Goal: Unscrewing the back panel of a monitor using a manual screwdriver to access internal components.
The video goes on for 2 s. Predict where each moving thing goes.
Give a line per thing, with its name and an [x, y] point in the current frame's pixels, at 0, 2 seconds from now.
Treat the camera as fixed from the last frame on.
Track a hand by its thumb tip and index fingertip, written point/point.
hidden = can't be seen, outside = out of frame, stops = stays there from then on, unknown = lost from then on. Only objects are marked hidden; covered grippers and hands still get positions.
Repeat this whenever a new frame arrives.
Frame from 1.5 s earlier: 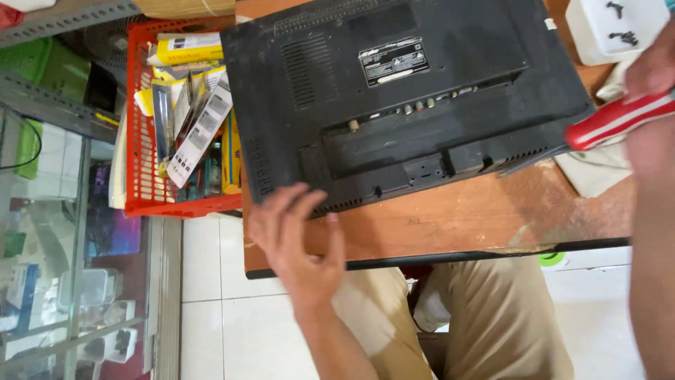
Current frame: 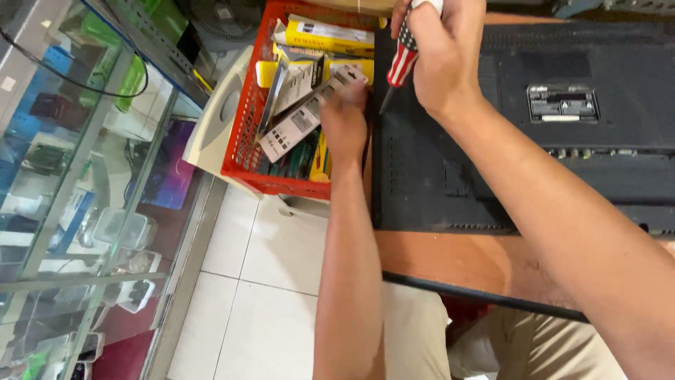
left hand: [351, 95]/[361, 82] [395, 101]/[392, 86]

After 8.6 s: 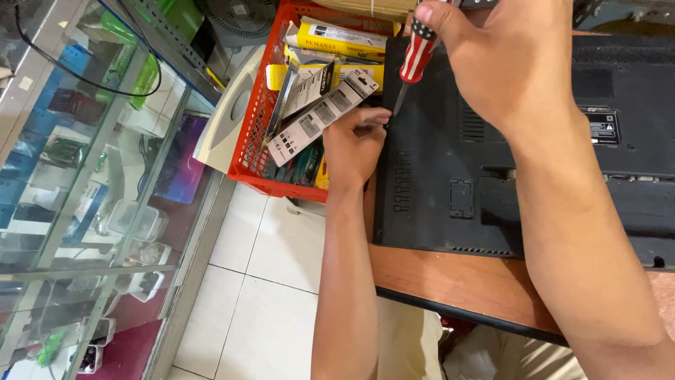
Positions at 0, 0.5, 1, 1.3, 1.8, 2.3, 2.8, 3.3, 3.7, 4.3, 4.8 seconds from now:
stars-and-stripes screwdriver: hidden hidden [423, 52] [424, 54] [414, 67] [413, 64] [414, 65] [418, 62] stops
left hand: [371, 134]/[390, 115] [380, 126]/[385, 119] [381, 125]/[386, 116] [382, 130]/[388, 130] [379, 129]/[387, 128] [379, 129]/[387, 128] [381, 126]/[386, 126] [383, 127]/[386, 120] [383, 127]/[384, 119] [390, 126]/[383, 127] [381, 125]/[385, 129]

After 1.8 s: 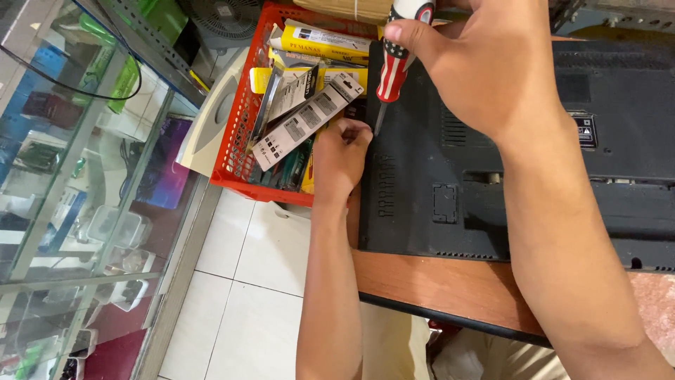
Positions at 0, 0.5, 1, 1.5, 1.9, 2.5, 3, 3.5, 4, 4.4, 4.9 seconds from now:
right hand: [396, 24]/outside [397, 20]/outside [399, 18]/outside [401, 15]/outside [402, 14]/outside [400, 19]/outside [403, 13]/outside [397, 26]/outside [396, 28]/[416, 16] [395, 27]/[420, 22] [399, 26]/[414, 14]

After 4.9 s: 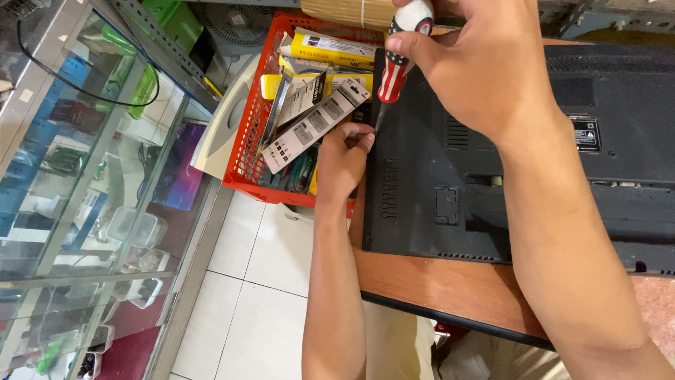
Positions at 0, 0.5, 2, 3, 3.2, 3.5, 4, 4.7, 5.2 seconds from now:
stars-and-stripes screwdriver: [392, 77] [393, 77] [401, 71] [408, 67] stops
right hand: [398, 35]/[411, 23] [399, 34]/[410, 23] [406, 25]/[431, 20] [414, 16]/outside [413, 22]/[433, 14] [412, 19]/outside [417, 17]/outside [417, 15]/outside [414, 20]/outside

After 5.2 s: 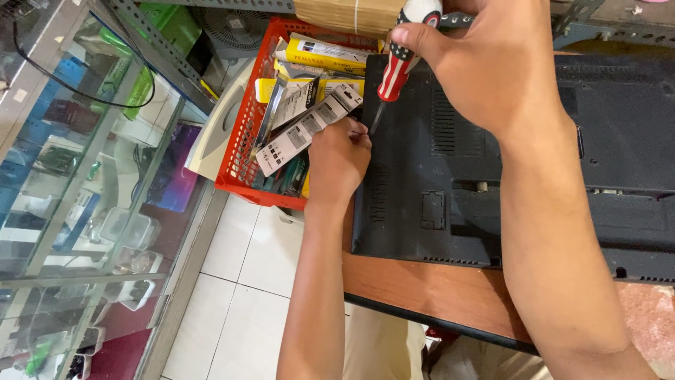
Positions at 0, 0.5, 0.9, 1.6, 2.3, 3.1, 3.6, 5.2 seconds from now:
left hand: [360, 139]/[367, 133] [366, 135]/[354, 157] [360, 134]/[360, 153] [354, 141]/[365, 130] [364, 135]/[368, 141] [359, 136]/[352, 149] [363, 131]/[364, 133] [475, 114]/[463, 122]

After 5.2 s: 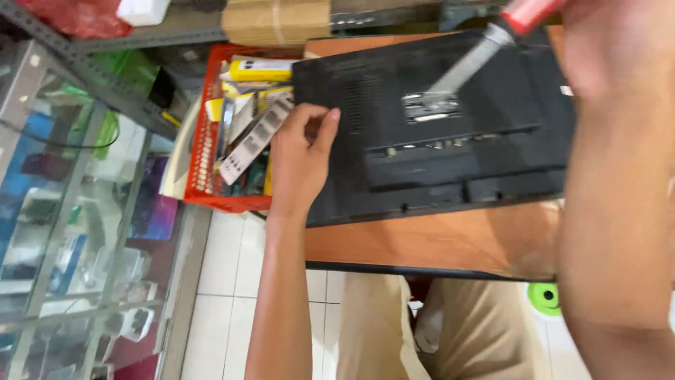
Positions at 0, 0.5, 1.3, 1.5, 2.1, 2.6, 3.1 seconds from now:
stars-and-stripes screwdriver: hidden outside outside outside [659, 227] [658, 236] [649, 232]
black monitor: [432, 129] [432, 129] [408, 151] [403, 155] [392, 158] [390, 158] [387, 158]
left hand: [336, 114]/[335, 122] [672, 117]/[652, 138] [524, 222]/[526, 191] [494, 230]/[510, 206] [498, 249]/[509, 215] [526, 250]/[540, 220] [520, 250]/[537, 223]

